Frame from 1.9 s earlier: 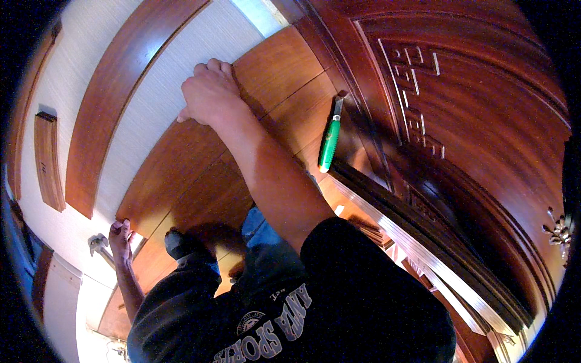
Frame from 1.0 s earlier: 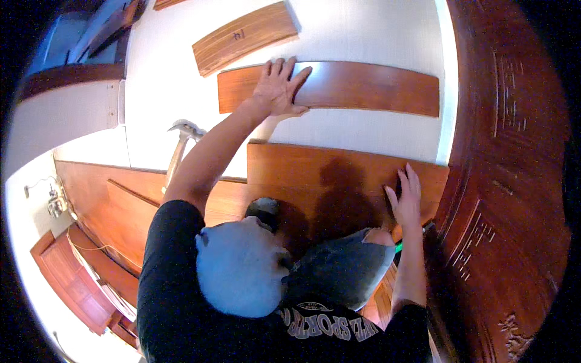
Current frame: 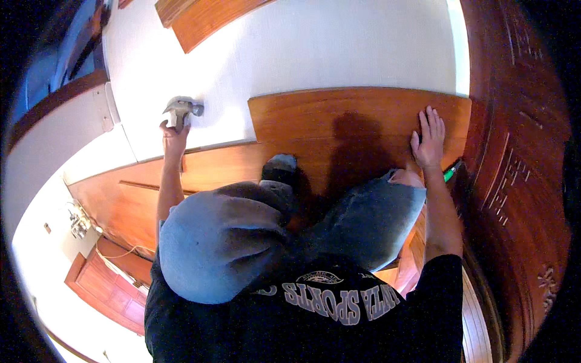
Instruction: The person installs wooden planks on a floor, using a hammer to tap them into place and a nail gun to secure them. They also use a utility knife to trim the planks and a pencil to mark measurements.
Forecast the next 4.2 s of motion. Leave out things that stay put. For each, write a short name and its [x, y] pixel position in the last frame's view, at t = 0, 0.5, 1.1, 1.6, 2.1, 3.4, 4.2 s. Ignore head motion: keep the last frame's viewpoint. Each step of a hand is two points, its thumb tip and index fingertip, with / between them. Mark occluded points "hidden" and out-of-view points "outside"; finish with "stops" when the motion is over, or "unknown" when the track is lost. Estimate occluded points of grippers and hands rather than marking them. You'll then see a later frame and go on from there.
claw hammer with wooden handle: [180, 123] [289, 34] [340, 58] [313, 57] [349, 57] [214, 141] [216, 140]
left hand: [184, 125]/[165, 120] [288, 44]/[283, 31] [338, 61]/[334, 52] [317, 71]/[316, 54] [334, 55]/[335, 49] [220, 140]/[209, 130] [224, 138]/[210, 130]
right hand: [417, 130]/[422, 109] [416, 133]/[420, 112] [416, 133]/[419, 112] [420, 132]/[423, 112] [402, 135]/[405, 114] [398, 129]/[403, 109] [397, 129]/[402, 109]

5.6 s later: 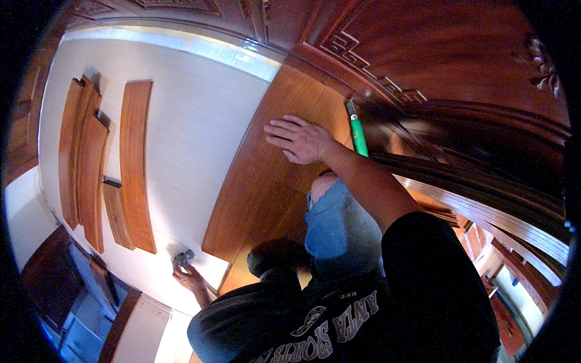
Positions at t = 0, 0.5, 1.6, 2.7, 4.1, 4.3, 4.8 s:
long reddish wooden plank: [252, 165] [252, 165] [257, 181] [229, 195] [114, 198] stops
long reddish wooden plank: [134, 165] [134, 165] [134, 165] [134, 165] [139, 156] [163, 156] [225, 158]
left hand: [187, 262]/[177, 261] [222, 245]/[204, 236] [228, 220]/[217, 216] [222, 217]/[216, 219] [156, 180]/[128, 166] [176, 185]/[145, 167] [245, 194]/[210, 167]

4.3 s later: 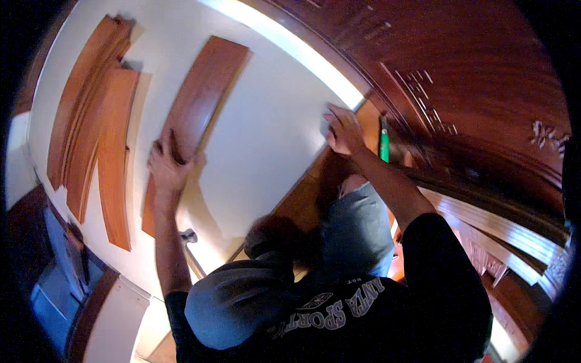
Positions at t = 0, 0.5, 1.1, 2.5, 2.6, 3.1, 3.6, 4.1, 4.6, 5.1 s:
green utility knife: [384, 142] [384, 142] [384, 142] [378, 111] stops
long reddish wooden plank: [189, 123] [261, 142] [272, 145] [273, 157] stops
left hand: [196, 158]/[166, 129] [273, 182]/[245, 147] [256, 198]/[236, 174] [258, 170]/[250, 157] stops
right hand: [327, 132]/[326, 116] [320, 133]/[321, 112] [316, 128]/[318, 109] [384, 116]/[380, 99] [383, 116]/[379, 100] [385, 115]/[380, 101] stops

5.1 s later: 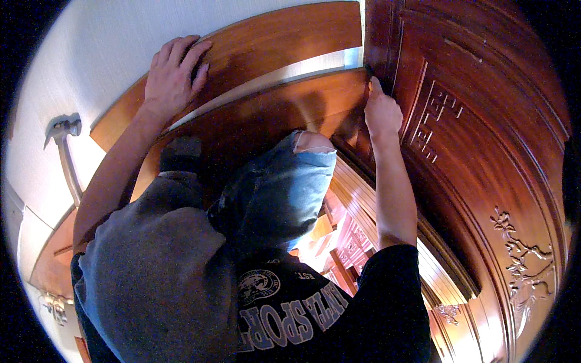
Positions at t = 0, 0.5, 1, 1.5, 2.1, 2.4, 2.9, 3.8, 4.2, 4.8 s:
green utility knife: [370, 85] [371, 85] [370, 85] [366, 84] [366, 90] [371, 97] [322, 113] [331, 99] stops
long reddish wooden plank: [227, 54] [227, 54] [227, 54] [227, 54] [227, 54] [227, 54] [252, 48] [261, 50] [269, 54] [262, 55]
left hand: [202, 63]/[206, 41] [202, 64]/[208, 41] [201, 63]/[207, 41] [200, 63]/[206, 42] [203, 63]/[208, 41] [204, 62]/[208, 41] [210, 97]/[219, 50] [212, 104]/[231, 64] [217, 105]/[234, 68] [215, 109]/[230, 73]
right hand: [376, 92]/[374, 80] [373, 92]/[375, 80] [372, 92]/[373, 80] [366, 94]/[369, 83] [367, 97]/[371, 82] [374, 109]/[376, 94] [323, 116]/[334, 104] [303, 57]/[304, 59] [301, 54]/[325, 44] [293, 55]/[322, 45]

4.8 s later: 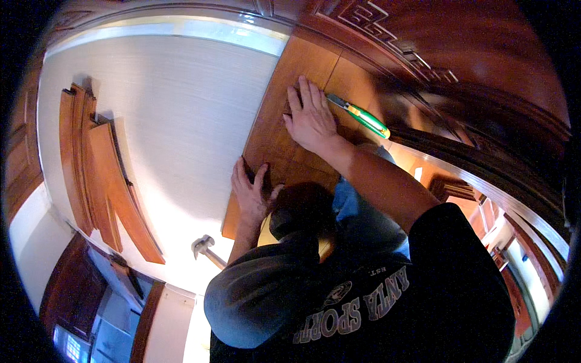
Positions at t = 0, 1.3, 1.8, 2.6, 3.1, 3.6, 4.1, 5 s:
claw hammer with wooden handle: [210, 254] [187, 180] [213, 162] [202, 214] [193, 219] stops
long reddish wooden plank: [275, 132] [275, 150] stops
left hand: [281, 186]/[265, 163] [200, 179]/[188, 174] [218, 174]/[207, 161] [206, 219]/[193, 211] [225, 211]/[214, 204] [233, 210]/[231, 204] [239, 208]/[234, 199] [138, 200]/[110, 189]
right hand: [287, 115]/[293, 88] [309, 128]/[284, 108] [309, 133]/[287, 116] [305, 136]/[284, 118] [301, 134]/[281, 118] [303, 133]/[282, 117] [313, 121]/[292, 106] [327, 129]/[311, 109]

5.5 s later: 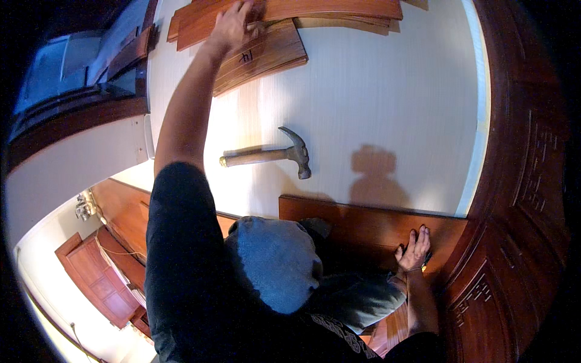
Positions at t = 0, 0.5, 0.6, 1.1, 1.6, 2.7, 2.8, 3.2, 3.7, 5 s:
long reddish wooden plank: [277, 9] outside stops
short wooden plank marked 14: [259, 56] [275, 59] [279, 66] [356, 106] [475, 225] [477, 253] [476, 250] [475, 246] [474, 239] [473, 240]
left hand: [270, 38]/[265, 2] [254, 80]/[255, 36] [255, 84]/[257, 41] [294, 94]/[284, 55] [409, 133]/[413, 139] [421, 198]/[450, 171] [424, 203]/[453, 178] [425, 207]/[454, 188] [428, 204]/[452, 186] [427, 192]/[439, 160]
right hand: [402, 247]/[415, 233] [402, 244]/[415, 229] [402, 244]/[414, 229] [399, 245]/[410, 231] [395, 240]/[409, 226] stops

